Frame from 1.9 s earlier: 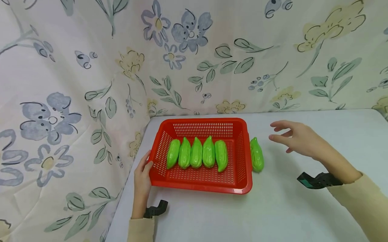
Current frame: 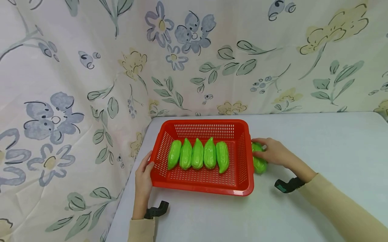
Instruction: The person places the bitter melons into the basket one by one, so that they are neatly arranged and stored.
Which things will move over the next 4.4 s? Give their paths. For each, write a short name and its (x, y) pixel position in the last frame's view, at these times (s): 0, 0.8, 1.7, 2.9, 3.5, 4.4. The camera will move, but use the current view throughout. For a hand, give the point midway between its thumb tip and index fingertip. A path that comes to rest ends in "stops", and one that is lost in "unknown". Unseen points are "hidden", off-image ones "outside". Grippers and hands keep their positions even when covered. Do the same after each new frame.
green bitter melon: (259, 158) (270, 142) (270, 136) (268, 137) (240, 138) (231, 147)
right hand: (251, 148) (264, 133) (264, 125) (262, 126) (234, 129) (224, 137)

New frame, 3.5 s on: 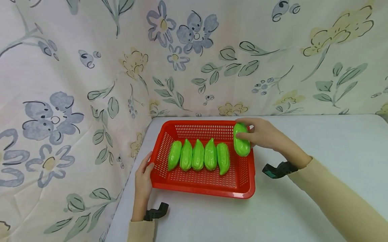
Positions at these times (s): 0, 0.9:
green bitter melon: (242, 140) (233, 148)
right hand: (236, 130) (225, 139)

